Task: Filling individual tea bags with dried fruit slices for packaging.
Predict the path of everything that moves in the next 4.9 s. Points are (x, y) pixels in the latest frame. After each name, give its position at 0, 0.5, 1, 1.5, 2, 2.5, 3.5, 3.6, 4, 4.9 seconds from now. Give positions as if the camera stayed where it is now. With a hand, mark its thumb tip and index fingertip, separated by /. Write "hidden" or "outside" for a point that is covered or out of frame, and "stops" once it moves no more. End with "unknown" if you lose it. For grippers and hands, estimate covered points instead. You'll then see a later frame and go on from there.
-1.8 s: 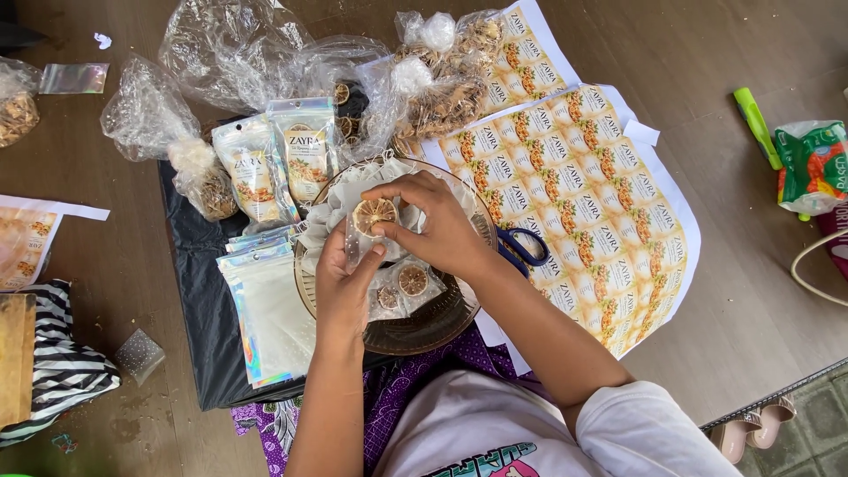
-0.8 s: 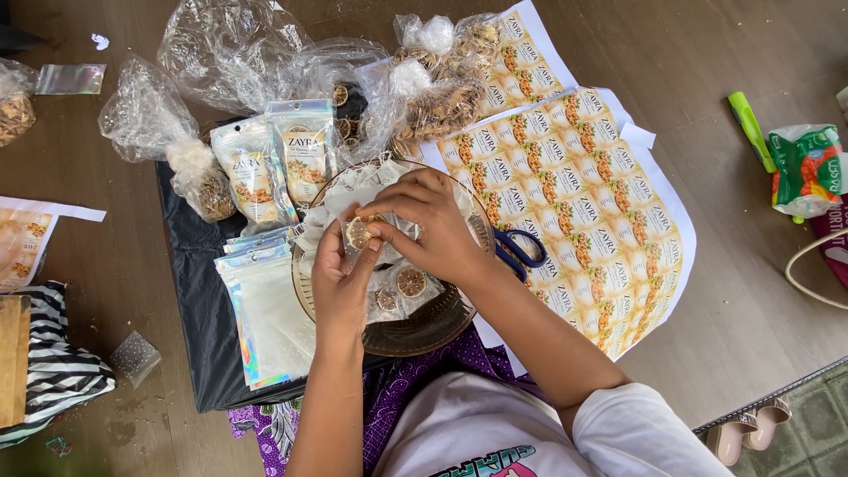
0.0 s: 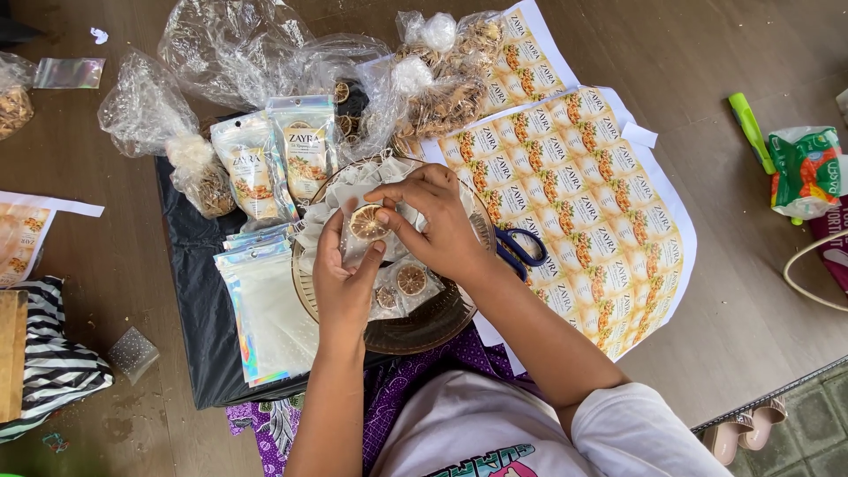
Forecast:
dried citrus slice: (370, 221) (371, 221) (373, 225) (368, 230) (373, 238) (367, 245) (366, 246) (365, 246) (364, 248) (367, 254)
left hand: (381, 243)/(349, 202) (377, 240)/(353, 202) (363, 250)/(351, 212) (356, 250)/(350, 209) (365, 238)/(355, 206) (349, 232)/(348, 204) (346, 231)/(354, 214) (346, 229)/(353, 212) (346, 231)/(353, 212) (344, 234)/(353, 226)
right hand: (377, 211)/(372, 199) (382, 205)/(370, 197) (380, 205)/(369, 203) (360, 240)/(362, 213) (363, 226)/(365, 222) (357, 232)/(360, 222) (359, 234)/(354, 219) (356, 234)/(356, 214) (359, 232)/(366, 226) (361, 239)/(370, 228)

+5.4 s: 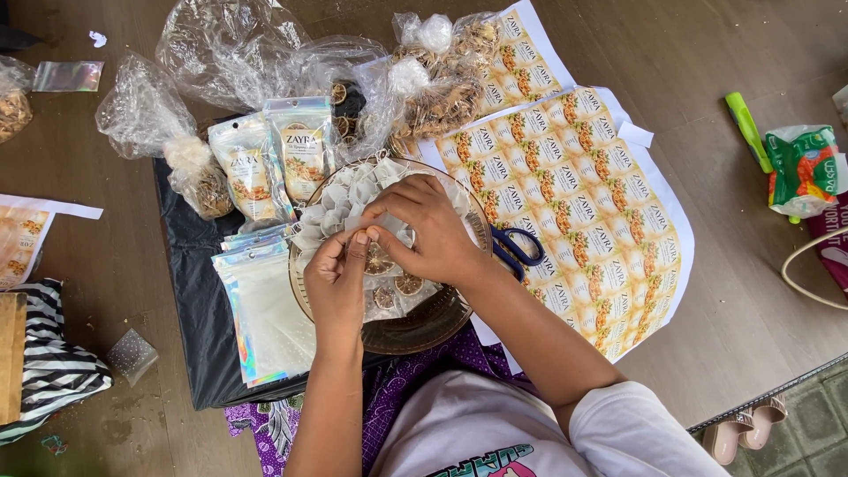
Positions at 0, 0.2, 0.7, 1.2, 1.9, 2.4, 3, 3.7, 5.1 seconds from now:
left hand: (361, 236)/(370, 230) (369, 233)/(377, 227) (377, 234)/(384, 230) (382, 238)/(386, 232) (374, 232)/(382, 225) (379, 236)/(385, 229) (375, 233)/(382, 226) (378, 238)/(385, 227) (368, 236)/(377, 220)
right hand: (366, 229)/(369, 221) (361, 236)/(368, 223) (368, 222)/(373, 226) (375, 211)/(376, 222) (366, 225)/(369, 218) (374, 217)/(376, 218) (365, 233)/(373, 219) (376, 214)/(378, 217) (397, 188)/(396, 197)

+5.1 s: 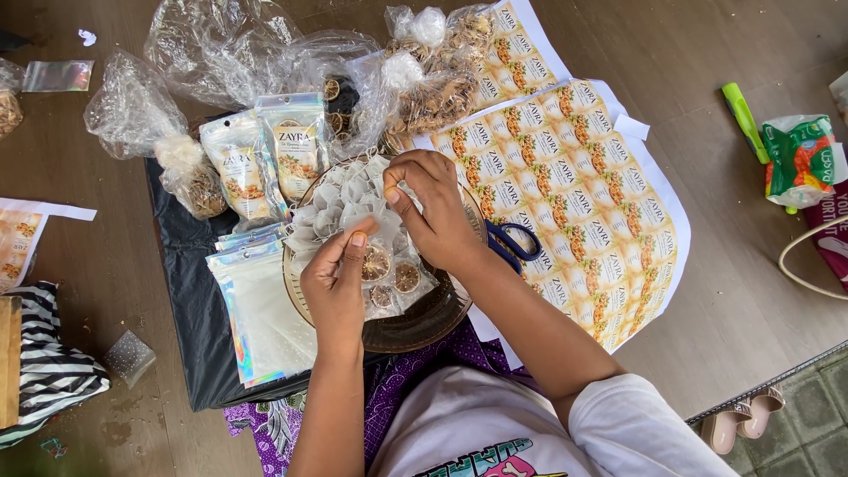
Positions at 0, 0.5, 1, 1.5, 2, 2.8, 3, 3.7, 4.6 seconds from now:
dried citrus slice: (372, 262) (372, 263) (371, 263) (364, 255) (364, 255) (357, 261) stops
small clear plastic sachet: (374, 252) (373, 253) (372, 252) (365, 246) (365, 245) (359, 251) stops
left hand: (363, 234)/(372, 217) (361, 233)/(368, 217) (358, 234)/(363, 216) (350, 235)/(349, 214) (343, 234)/(351, 219) (340, 235)/(332, 211) stops
right hand: (391, 185)/(391, 194) (400, 177)/(397, 187) (407, 171)/(404, 183) (398, 188)/(391, 180) (372, 207)/(377, 198) (375, 214)/(367, 214) (373, 210)/(368, 210) (433, 145)/(427, 147) (446, 166)/(425, 160)

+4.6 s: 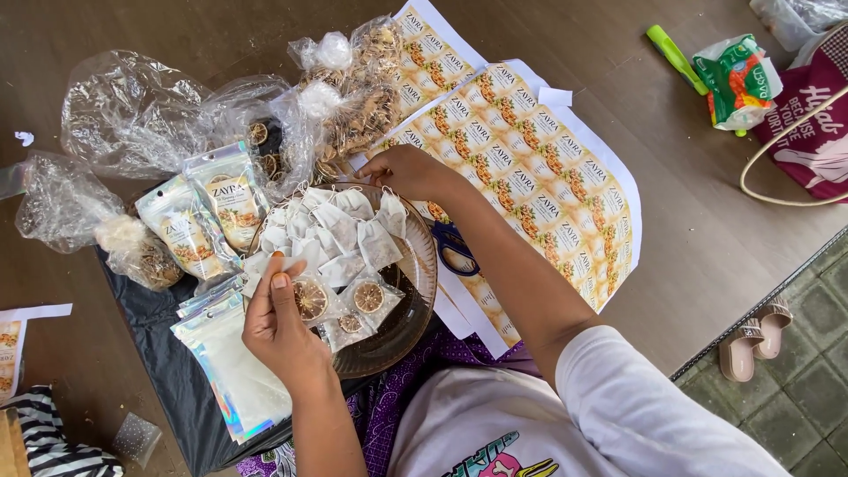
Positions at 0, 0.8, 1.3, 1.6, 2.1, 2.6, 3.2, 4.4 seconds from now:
dried citrus slice: (307, 298) (309, 295) (309, 294) (307, 292) (309, 286) (322, 278) (323, 279) (330, 286)
small clear plastic sachet: (307, 290) (309, 287) (309, 286) (305, 284) (307, 277) (318, 274) (320, 275) (329, 284)
left hand: (279, 278)/(272, 260) (281, 276)/(276, 256) (282, 274)/(280, 255) (280, 275)/(276, 254) (282, 277)/(273, 257) (304, 271)/(299, 260) (294, 270)/(295, 257) (288, 280)/(303, 278)
right hand: (383, 180)/(362, 179) (346, 177)/(333, 174) (341, 184)/(328, 184) (322, 216)/(307, 213) (308, 277)/(306, 243) (318, 266)/(315, 242) (325, 257)/(323, 238) (330, 253)/(335, 254)

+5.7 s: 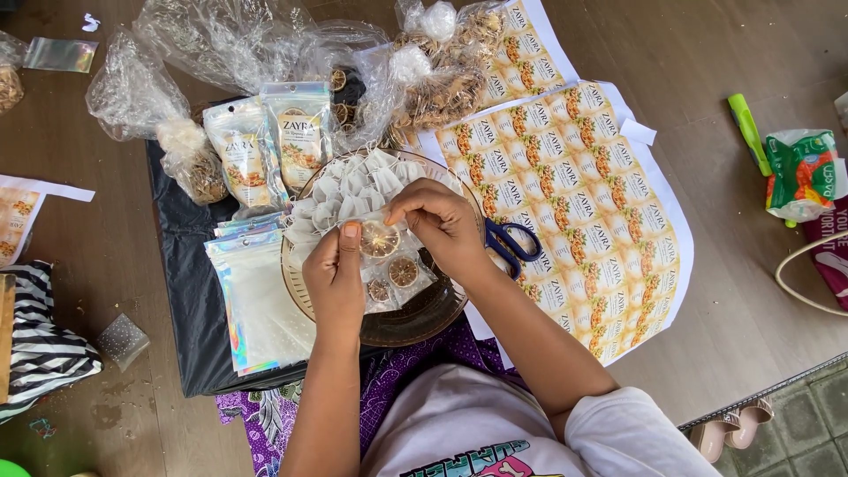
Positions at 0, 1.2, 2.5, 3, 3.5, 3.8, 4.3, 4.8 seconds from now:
left hand: (347, 224)/(354, 268) (397, 246)/(389, 226) (347, 229)/(344, 217) (349, 232)/(361, 233) (370, 238)/(367, 238) (373, 226)/(381, 244) (365, 227)/(376, 225) (354, 224)/(369, 256)
right hand: (397, 205)/(389, 217) (388, 216)/(386, 215) (394, 213)/(390, 199) (403, 208)/(401, 205) (402, 207)/(400, 207) (406, 201)/(400, 199) (385, 221)/(391, 216) (390, 217)/(397, 213)

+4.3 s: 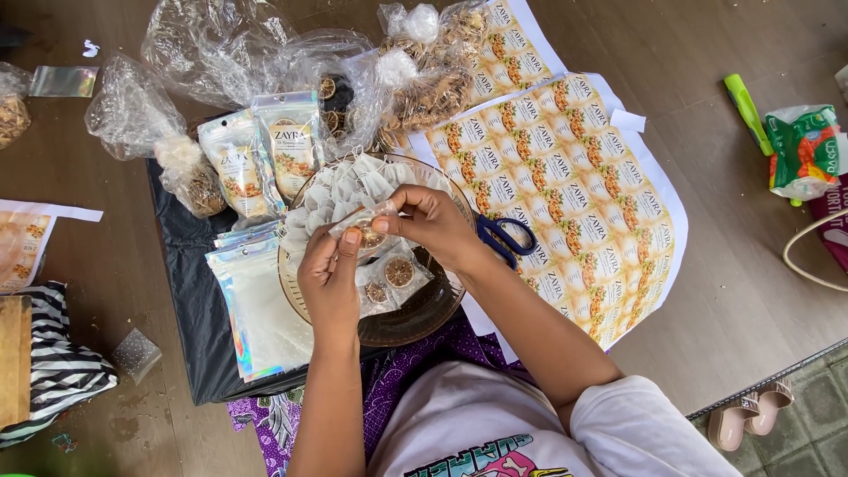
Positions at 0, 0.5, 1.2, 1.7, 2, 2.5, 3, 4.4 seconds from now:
left hand: (354, 231)/(365, 228) (343, 228)/(359, 259) (341, 234)/(344, 218) (342, 231)/(350, 236) (344, 230)/(352, 233) (354, 230)/(353, 240) (341, 226)/(349, 231) (342, 231)/(338, 227)
right hand: (375, 223)/(381, 219) (380, 220)/(387, 215) (379, 212)/(378, 180) (377, 215)/(378, 213) (381, 211)/(380, 212) (381, 214)/(384, 206) (378, 209)/(382, 200) (388, 198)/(388, 191)

